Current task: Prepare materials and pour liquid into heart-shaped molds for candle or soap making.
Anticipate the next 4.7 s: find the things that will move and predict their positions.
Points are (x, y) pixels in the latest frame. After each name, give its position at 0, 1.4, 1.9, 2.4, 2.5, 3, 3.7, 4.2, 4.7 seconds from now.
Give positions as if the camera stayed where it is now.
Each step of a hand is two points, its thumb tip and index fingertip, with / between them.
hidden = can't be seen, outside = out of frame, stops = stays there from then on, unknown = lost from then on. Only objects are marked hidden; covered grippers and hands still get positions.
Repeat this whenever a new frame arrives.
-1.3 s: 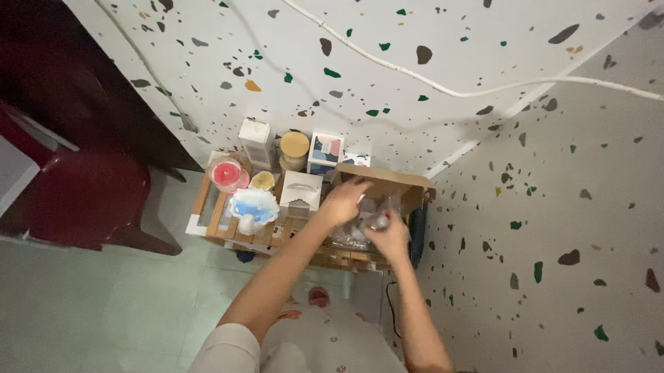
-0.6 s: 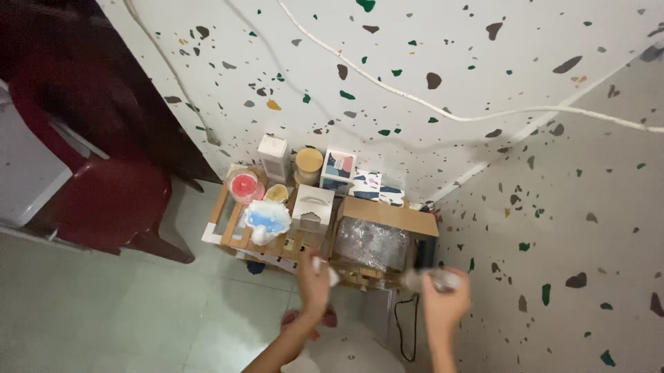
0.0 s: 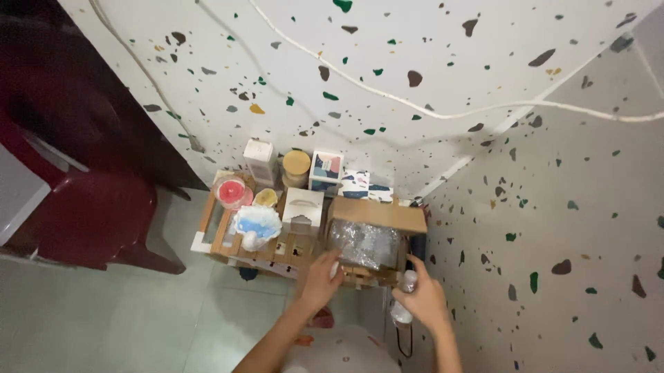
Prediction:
clear labeled bottle of amber oil: (405, 296) (435, 357) (310, 187) (199, 216) (187, 233) outside hidden hidden hidden
brown cardboard box with hinged lid: (369, 242) (372, 282) (334, 209) (334, 209) (334, 209) hidden hidden hidden hidden
small white folded paper: (335, 269) hidden (286, 233) (231, 247) (223, 264) hidden hidden hidden hidden
left hand: (345, 272)/(344, 246) (320, 316)/(340, 292) (302, 215)/(295, 191) (223, 222)/(198, 215) (205, 238)/(185, 235) outside unknown
right hand: (397, 291)/(410, 254) (429, 337)/(452, 312) (312, 176)/(308, 140) (209, 197)/(215, 202) (198, 212)/(203, 219) outside unknown

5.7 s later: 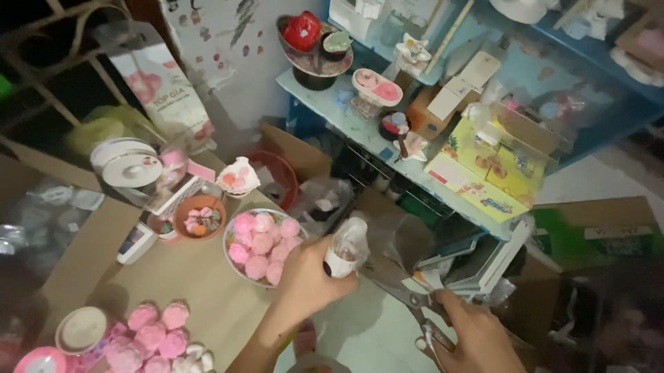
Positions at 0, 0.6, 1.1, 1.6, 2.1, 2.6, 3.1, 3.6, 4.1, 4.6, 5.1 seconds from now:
clear labeled bottle of amber oil: (345, 250) (376, 222) (378, 220) (379, 222) (309, 250) (257, 308) (219, 320) (218, 311) (226, 314) (229, 323) (252, 301)
large silver scissors: (420, 306) (436, 253) (440, 254) (430, 247) (398, 257) (342, 291) (298, 317) (286, 302) stops
clear plastic wrapper: hidden hidden hidden hidden hidden hidden hidden (211, 290) (221, 294) (224, 301) (248, 281)
left hand: (353, 277)/(347, 250) (381, 246)/(365, 223) (377, 242)/(362, 222) (366, 243)/(363, 217) (330, 256)/(303, 245) (281, 304)/(257, 307) (244, 319)/(206, 306) (243, 314)/(215, 301) (252, 319)/(220, 297) (264, 318)/(212, 304) (276, 318)/(228, 294)
right hand: (419, 339)/(435, 292) (450, 290)/(452, 257) (450, 281)/(469, 276) (433, 272)/(455, 281) (383, 246)/(397, 259) (287, 321)/(296, 319) (278, 307)/(284, 298) (273, 271)/(276, 230) (288, 277)/(289, 241) (247, 305)/(237, 290) (273, 281)/(274, 264)

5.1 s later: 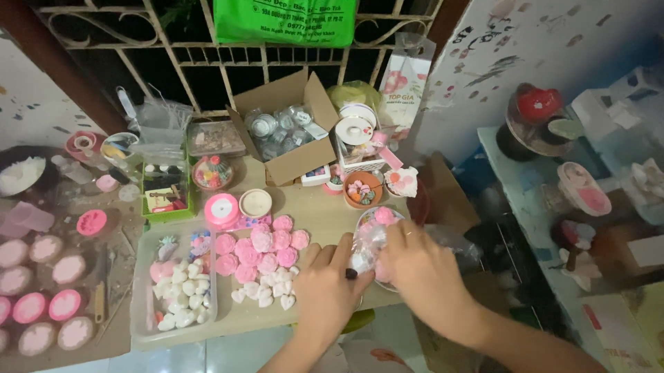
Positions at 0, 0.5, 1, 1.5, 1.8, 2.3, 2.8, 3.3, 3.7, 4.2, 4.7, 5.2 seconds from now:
clear labeled bottle of amber oil: (362, 254) (370, 269) (434, 264) (456, 247) (461, 242) (472, 247) (500, 228) (525, 218) (473, 236) (451, 260) (431, 270) (445, 263)
clear plastic wrapper: (368, 238) (405, 263) (450, 251) (478, 257) (477, 260) (484, 282) (501, 242) (484, 235) (474, 238) (442, 303) (417, 291) hidden
translucent white bottle cap: hidden (374, 247) (442, 253) (444, 232) (436, 231) (444, 241) (482, 227) (519, 240) (450, 243) (434, 267) (422, 279) (441, 267)
left hand: (369, 280)/(351, 237) (383, 300)/(384, 247) (448, 277)/(426, 245) (470, 243)/(457, 233) (449, 225)/(453, 223) (455, 235)/(458, 235) (496, 224)/(494, 222) (529, 231)/(521, 219) (462, 238)/(458, 230) (441, 260)/(434, 251) (422, 269)/(420, 260) (448, 259)/(441, 253)
right hand: (386, 251)/(395, 239) (429, 246)/(424, 245) (459, 227)/(457, 234) (486, 232)/(487, 240) (477, 262)/(470, 250) (485, 279)/(483, 286) (504, 240)/(495, 233) (483, 217)/(476, 219) (482, 233)/(477, 233) (450, 297)/(451, 300) (428, 295)/(425, 296) (468, 240)/(433, 237)

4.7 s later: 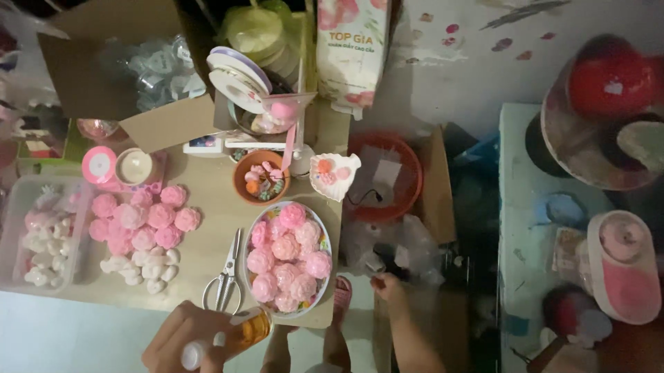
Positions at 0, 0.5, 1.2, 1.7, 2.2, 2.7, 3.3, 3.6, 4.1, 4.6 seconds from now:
clear labeled bottle of amber oil: (230, 338) (233, 347) outside outside outside outside outside outside outside outside
translucent white bottle cap: (192, 355) (224, 352) outside outside outside outside outside outside outside outside
left hand: (214, 334)/(221, 318) (240, 343)/(239, 328) outside outside outside outside outside outside outside outside
right hand: (382, 273)/(379, 273) (302, 317)/(286, 277) outside outside outside outside outside outside outside outside

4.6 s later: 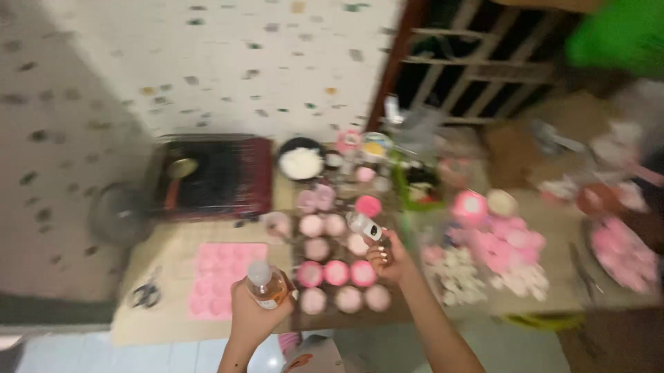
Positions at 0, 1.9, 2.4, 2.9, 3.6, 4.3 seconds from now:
clear labeled bottle of amber oil: (266, 286) hidden hidden hidden outside outside
nearly empty clear labeled bottle: (365, 227) (623, 283) (612, 274) (602, 266) hidden hidden
translucent white bottle cap: (258, 271) hidden hidden hidden outside outside
right hand: (384, 229)/(374, 242) (642, 299)/(636, 298) outside (610, 257)/(611, 255) (649, 248)/(648, 245) outside

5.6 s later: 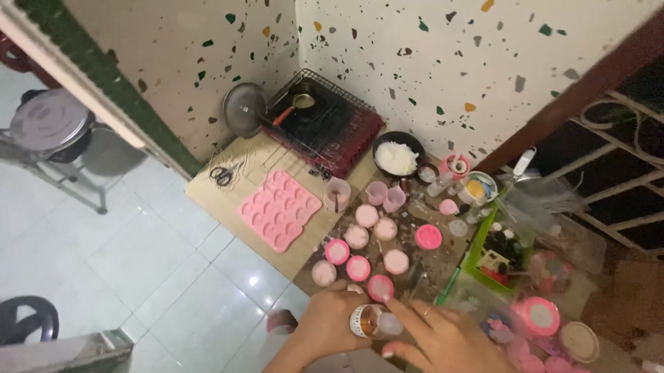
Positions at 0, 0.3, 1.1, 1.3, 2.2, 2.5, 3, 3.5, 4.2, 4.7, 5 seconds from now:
clear labeled bottle of amber oil: (369, 321) (337, 250) (269, 207) (271, 211) (295, 199) (294, 196) (297, 197) (301, 191) (307, 177) stops
translucent white bottle cap: (390, 324) (358, 255) hidden hidden hidden hidden hidden hidden hidden hidden hidden
clear plastic pipette: hidden hidden hidden hidden hidden hidden (506, 224) (354, 191) (349, 175) (322, 163) (321, 162)
left hand: (368, 340)/(365, 313) (336, 266)/(342, 239) (282, 214)/(278, 203) (284, 220)/(279, 211) (308, 208)/(305, 199) (308, 203)/(304, 189) (308, 204)/(303, 192) (310, 197)/(305, 183) (308, 188)/(309, 169) (311, 187)/(310, 167) (312, 188)/(313, 165)
right hand: (397, 352)/(397, 300) (366, 273)/(355, 259) (397, 236)/(407, 233) (340, 225)/(346, 206) (425, 233)/(423, 235) (513, 251)/(519, 253) (515, 237)/(522, 234) (362, 192)/(364, 190) (388, 180)/(386, 180) (335, 162)/(338, 159) (332, 161)/(337, 157)

